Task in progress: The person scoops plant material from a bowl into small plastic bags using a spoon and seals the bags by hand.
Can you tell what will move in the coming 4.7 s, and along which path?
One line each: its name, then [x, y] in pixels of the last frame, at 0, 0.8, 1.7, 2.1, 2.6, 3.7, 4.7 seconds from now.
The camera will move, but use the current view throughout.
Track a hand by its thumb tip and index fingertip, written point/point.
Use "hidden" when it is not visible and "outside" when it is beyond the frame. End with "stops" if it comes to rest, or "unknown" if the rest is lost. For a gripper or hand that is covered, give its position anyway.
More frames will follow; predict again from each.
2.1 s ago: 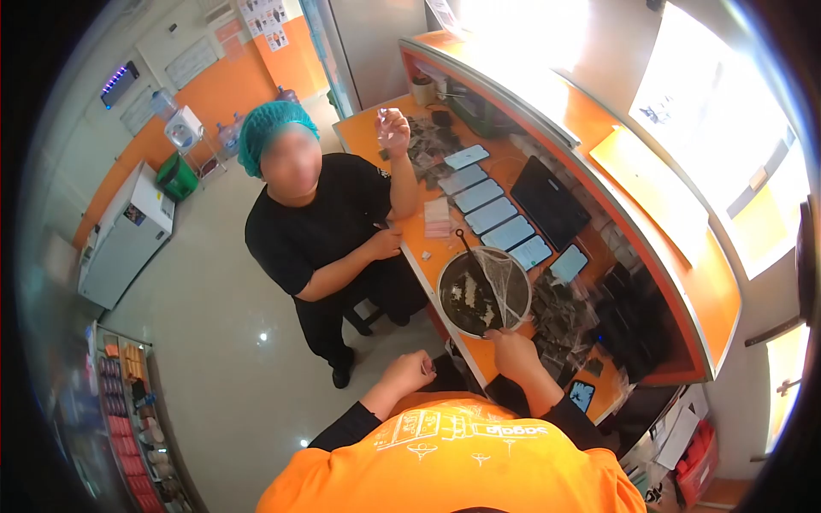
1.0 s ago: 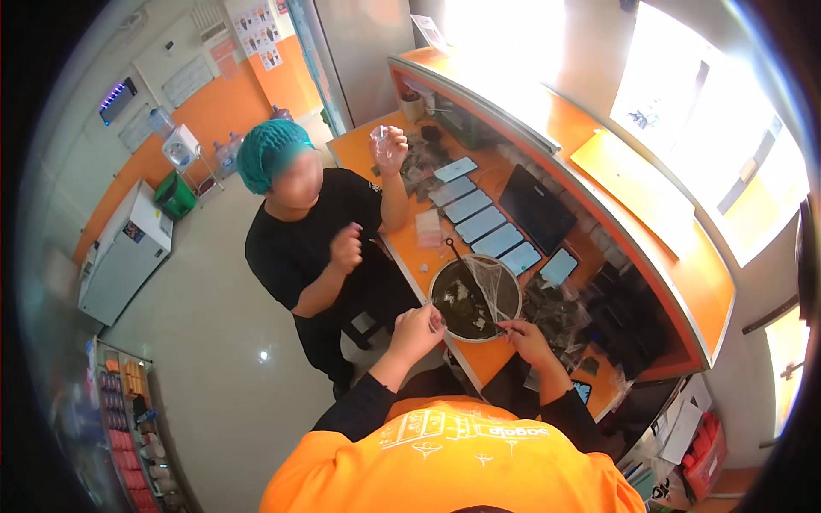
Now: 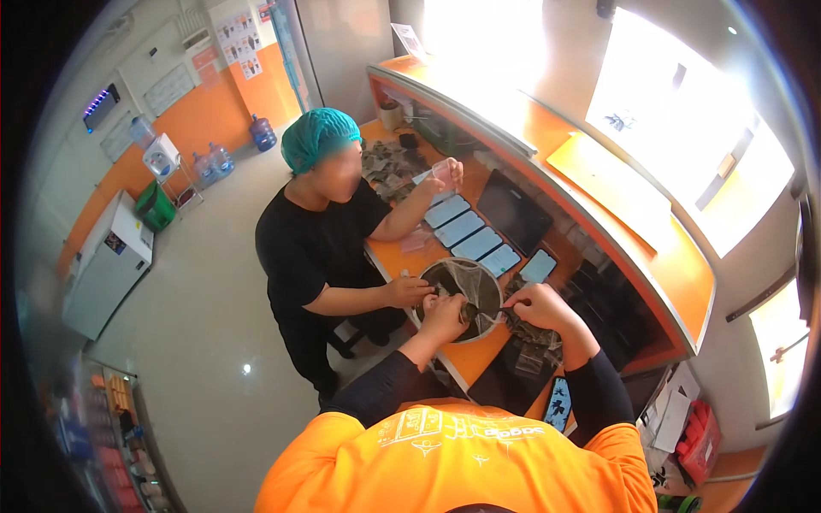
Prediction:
black long-handled spoon: [489, 309] [478, 300] [489, 316] hidden hidden [487, 339] [487, 339]
small clear zip bag of plant material: [462, 313] [465, 312] [465, 317] [478, 313] [478, 325] [545, 351] [504, 374]
left hand: [465, 320]/[463, 303] [469, 317]/[461, 301] [473, 314]/[461, 300] [482, 310]/[468, 290] [485, 320]/[473, 289] [488, 328]/[481, 324] [503, 361]/[499, 361]
right hand: [518, 307]/[509, 305] [503, 295]/[500, 296] [502, 327]/[499, 297] [504, 331]/[498, 297] [488, 330]/[491, 308] [547, 365]/[550, 364] [530, 365]/[528, 364]

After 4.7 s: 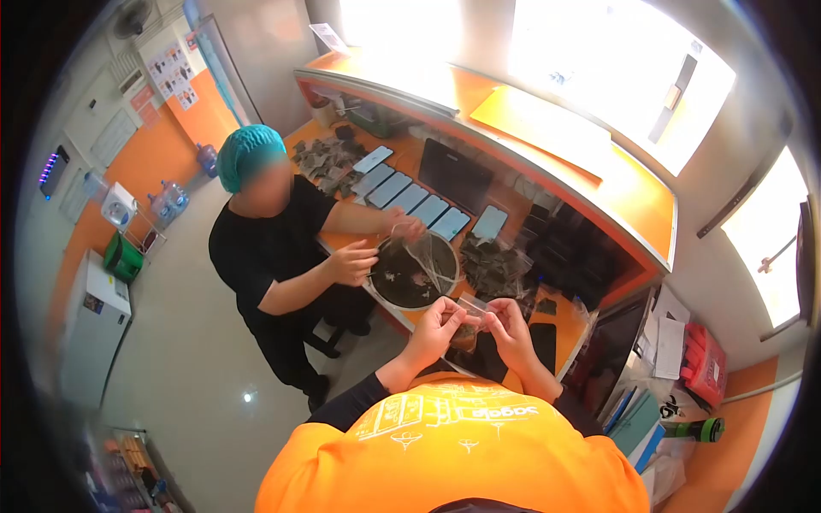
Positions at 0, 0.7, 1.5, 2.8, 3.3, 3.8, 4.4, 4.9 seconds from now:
small clear zip bag of plant material: [467, 326] [476, 325] [468, 341] [470, 346] stops
left hand: [463, 313]/[459, 315] [474, 350]/[478, 337] [467, 331]/[464, 327] [469, 337]/[466, 332] [467, 332]/[464, 329] [469, 337]/[465, 333] stops
right hand: [490, 312]/[489, 312] [494, 322]/[495, 323] [476, 333]/[479, 327] [475, 340]/[477, 332] [475, 337]/[477, 331] [476, 339]/[479, 332] [473, 342]/[475, 333] [473, 345]/[476, 338]

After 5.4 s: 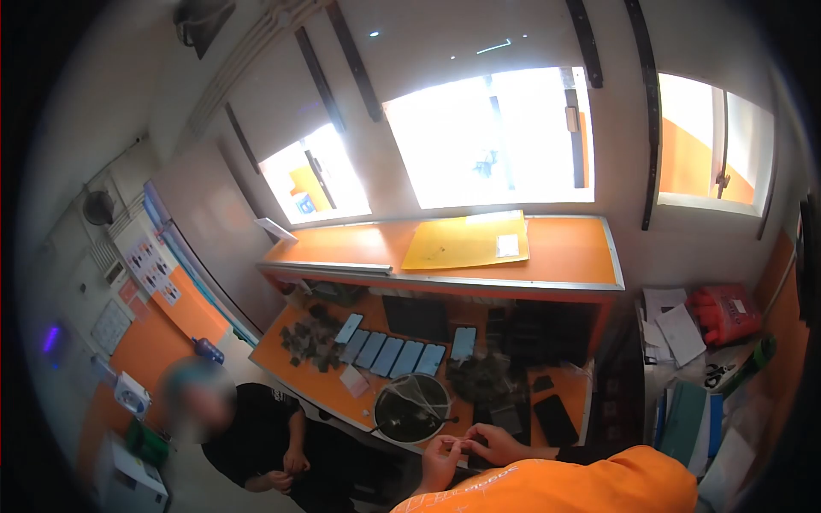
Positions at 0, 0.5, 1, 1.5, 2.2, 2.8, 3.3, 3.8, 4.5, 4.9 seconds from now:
small clear zip bag of plant material: [466, 451] [464, 451] [461, 451] [464, 454] [467, 459] [468, 462] [466, 463] [462, 460] [456, 462] [486, 403]
left hand: [459, 443]/[457, 442] [459, 446]/[456, 443] [457, 447]/[454, 444] [460, 448]/[457, 446] [465, 455]/[463, 452] [462, 459]/[460, 459] [461, 462]/[457, 463] [454, 457]/[451, 457] [449, 453]/[448, 456] [419, 453]/[418, 448]
right hand: [467, 445]/[469, 438] [464, 447]/[466, 440] [465, 446]/[466, 439] [468, 449]/[467, 444] [472, 454]/[470, 448] [471, 456]/[472, 453] [466, 460]/[465, 455] [470, 452]/[470, 449] [466, 460]/[469, 461] [498, 395]/[493, 399]

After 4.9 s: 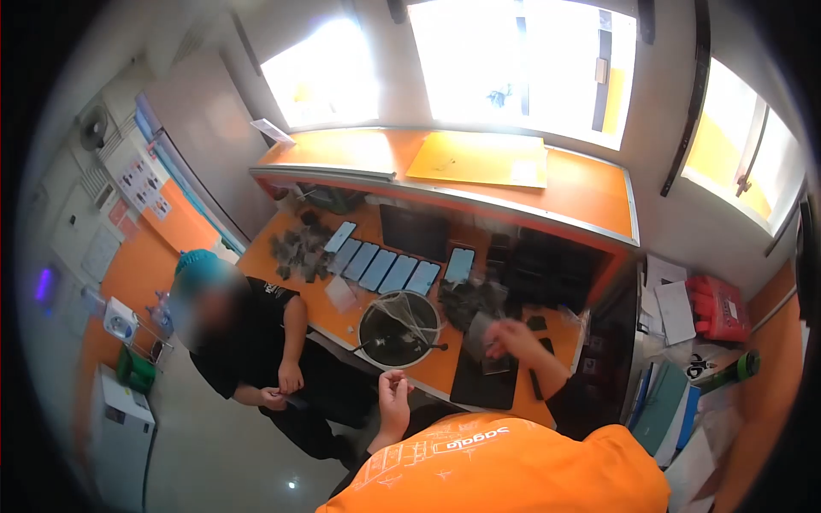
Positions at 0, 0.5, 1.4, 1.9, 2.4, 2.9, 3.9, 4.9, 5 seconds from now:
empty clear zip bag: [495, 363] [488, 356] [441, 341] hidden hidden hidden hidden hidden hidden
left hand: [404, 381]/[403, 375] [404, 383]/[404, 377] [437, 375]/[434, 349] [389, 431]/[381, 429] [384, 409]/[378, 410] [380, 401]/[374, 401] [360, 343]/[363, 342] [363, 350]/[367, 348] [362, 351]/[366, 349]
right hand: [493, 328]/[487, 332] [497, 364]/[505, 344] [481, 334]/[458, 348] [499, 403]/[511, 412] [560, 432]/[555, 446] [551, 433]/[540, 444] [535, 453]/[537, 452] [551, 468]/[547, 472] [550, 474]/[547, 477]

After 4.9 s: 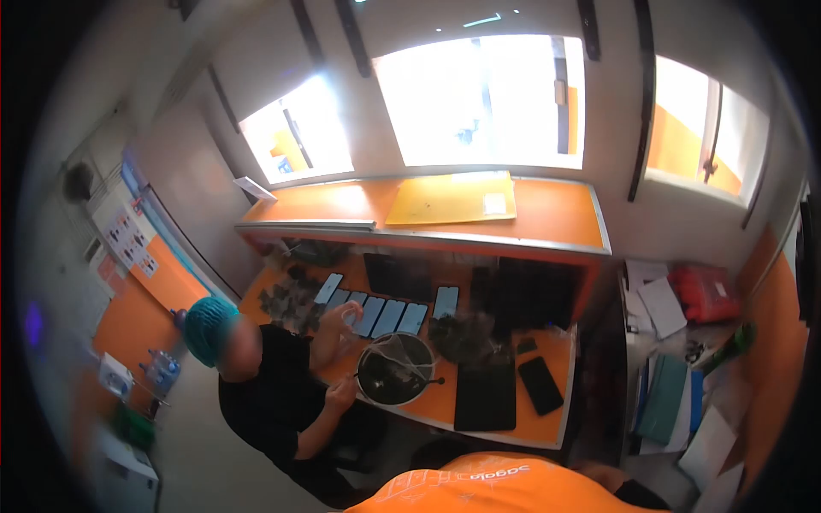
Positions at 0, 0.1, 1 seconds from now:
left hand: [364, 390]/[367, 389] [363, 391]/[367, 390] [373, 419]/[378, 417]
right hand: [565, 476]/[563, 481] [566, 482]/[563, 486] [585, 468]/[583, 464]

